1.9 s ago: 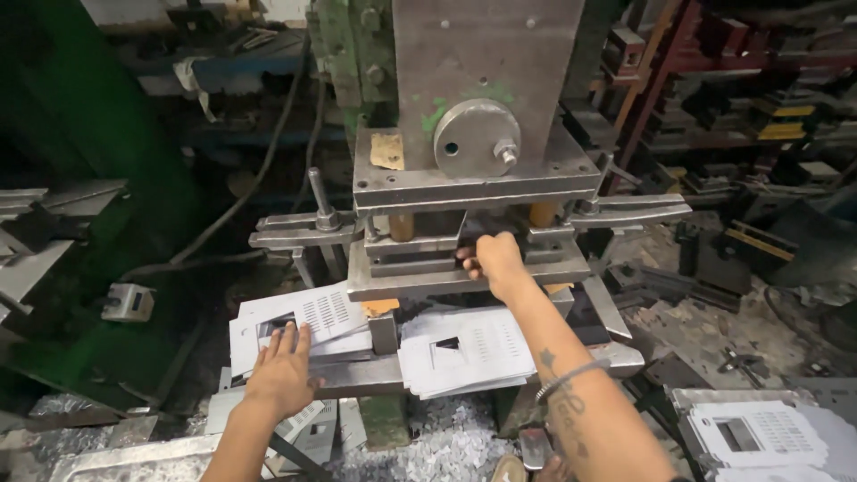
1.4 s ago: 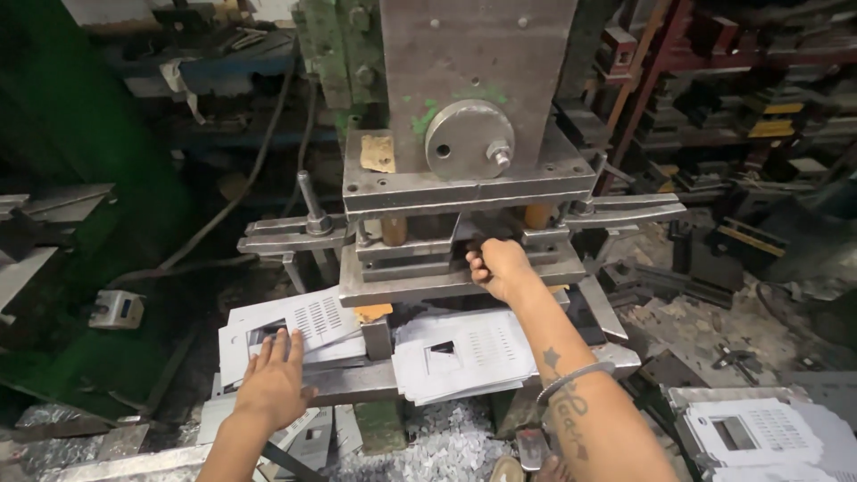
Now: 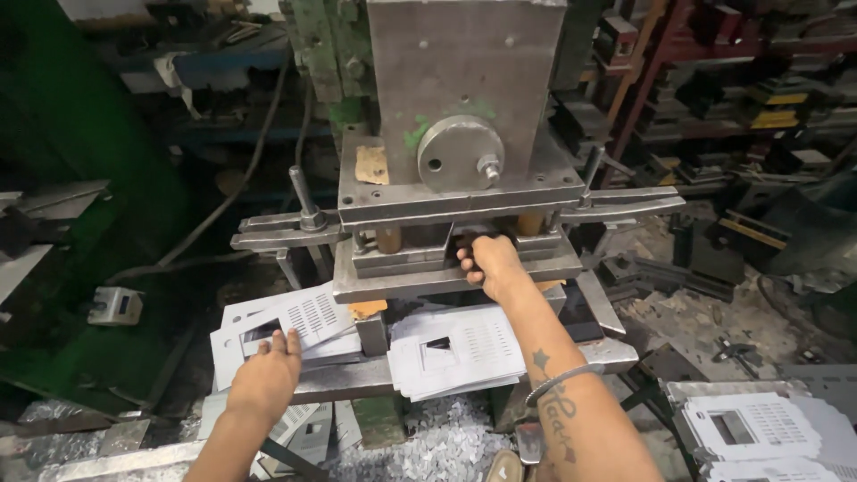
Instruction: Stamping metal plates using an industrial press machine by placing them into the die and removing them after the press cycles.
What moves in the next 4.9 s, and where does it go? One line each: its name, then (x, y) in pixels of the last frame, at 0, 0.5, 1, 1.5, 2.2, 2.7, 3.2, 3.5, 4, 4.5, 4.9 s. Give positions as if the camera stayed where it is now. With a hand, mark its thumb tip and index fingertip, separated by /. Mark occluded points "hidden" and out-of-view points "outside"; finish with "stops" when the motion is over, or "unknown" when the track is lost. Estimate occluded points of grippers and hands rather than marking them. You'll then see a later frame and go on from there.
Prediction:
white slotted metal plate: (479, 233) (454, 263) (452, 362) (452, 362) (452, 362) (452, 362) (452, 362) (452, 362) (452, 362) (452, 362) hidden
white slotted metal plate: (287, 328) (284, 337) (330, 438) (404, 403) (479, 235) (475, 227) (477, 229) (478, 225) (476, 237) (480, 317) (461, 356)
white slotted metal plate: hidden hidden (284, 331) (284, 331) (284, 331) (284, 331) (284, 331) (283, 330) (285, 356) (283, 428) (377, 377)
left hand: (274, 368)/(287, 331) (273, 380)/(271, 354) outside/(318, 450) (413, 456)/(413, 407) (284, 375)/(268, 332) (284, 380)/(268, 335) (280, 368)/(271, 341) (279, 368)/(270, 348) (277, 400)/(262, 375) outside/(262, 459) (374, 449)/(364, 411)
right hand: (473, 246)/(463, 245) (482, 259)/(478, 266) (478, 402)/(469, 421) (466, 395)/(442, 393) (476, 266)/(463, 273) (473, 246)/(463, 240) (468, 247)/(462, 249) (467, 247)/(462, 249) (472, 248)/(461, 244) (501, 339)/(492, 350) (436, 413)/(428, 409)

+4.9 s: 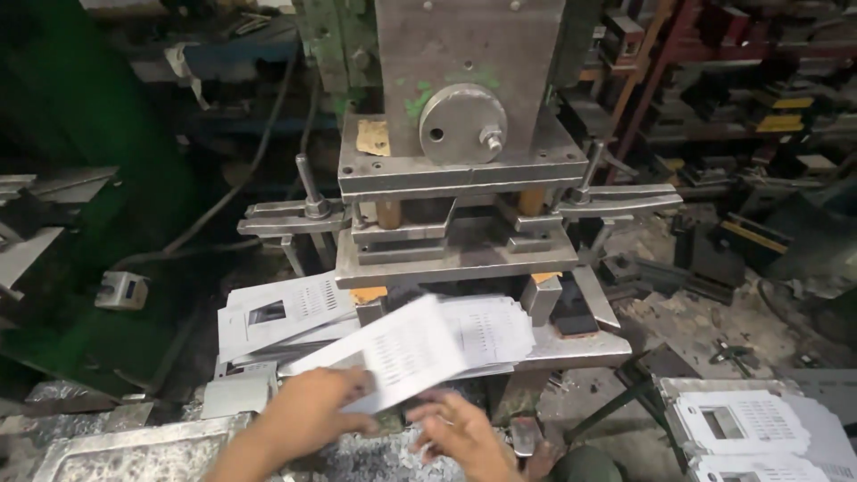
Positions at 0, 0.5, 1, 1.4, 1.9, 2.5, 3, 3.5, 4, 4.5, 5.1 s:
white slotted metal plate: (375, 364) (466, 263) (478, 220) (476, 217) (475, 216) (474, 230) (466, 370) (456, 336) (443, 341) stops
white slotted metal plate: (285, 311) (285, 311) (285, 311) (285, 311) (285, 311) (279, 342) (337, 455) hidden hidden hidden hidden
white slotted metal plate: hidden hidden hidden hidden hidden (266, 322) (266, 322) (281, 334) (275, 370) (275, 350) (426, 361)
left hand: (370, 434)/(362, 398) (309, 370)/(285, 323) (301, 374)/(284, 322) (300, 375)/(283, 322) (279, 364)/(285, 322) (280, 381)/(282, 354) (343, 391)/(294, 320) (271, 358)/(276, 348) (298, 388)/(281, 377) (279, 382)/(266, 366) (346, 375)/(324, 334)
right hand: (432, 403)/(424, 399) (487, 275)/(476, 280) (466, 237)/(456, 242) (477, 236)/(467, 233) (470, 240)/(461, 238) (469, 236)/(459, 234) (503, 388)/(494, 393) (490, 354)/(479, 365) (455, 402)/(443, 418) (457, 426)/(447, 443) (452, 360)/(442, 358)

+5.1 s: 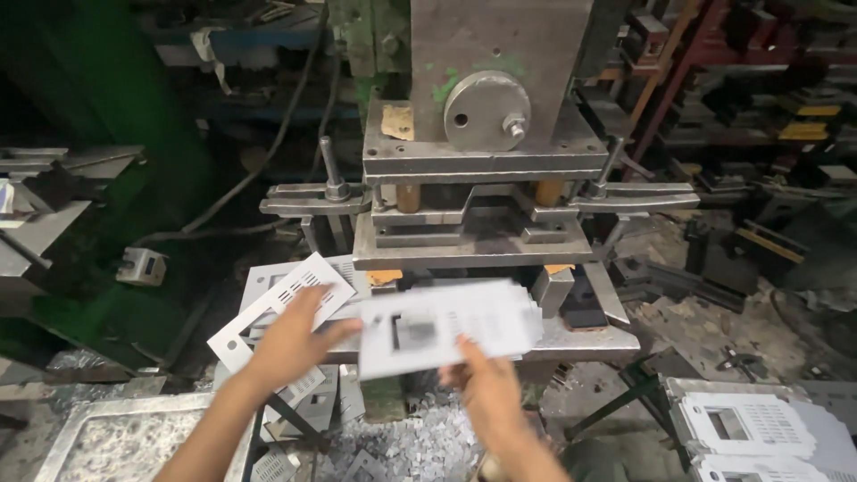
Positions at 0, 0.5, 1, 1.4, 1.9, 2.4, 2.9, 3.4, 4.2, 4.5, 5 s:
white slotted metal plate: (445, 328) (498, 204) (497, 205) (498, 206) (496, 204) (495, 211) (470, 254) (465, 315) stops
white slotted metal plate: (279, 313) (287, 309) (289, 309) (289, 309) (289, 309) (289, 309) (289, 309) (360, 338) (499, 207) stops
left hand: (360, 344)/(339, 305) (289, 341)/(306, 302) (291, 347)/(309, 303) (290, 348)/(307, 302) (292, 347)/(304, 300) (289, 346)/(308, 301) (275, 343)/(302, 302) (315, 380)/(340, 341) (320, 356)/(300, 292) stops
right hand: (463, 337)/(453, 335) (479, 238)/(469, 241) (495, 223)/(486, 220) (491, 228)/(485, 221) (486, 226)/(477, 223) (489, 226)/(479, 222) (496, 281)/(490, 286) (456, 372)/(443, 381) (491, 244)/(485, 246) (487, 222)/(476, 225) (487, 225)/(480, 222)

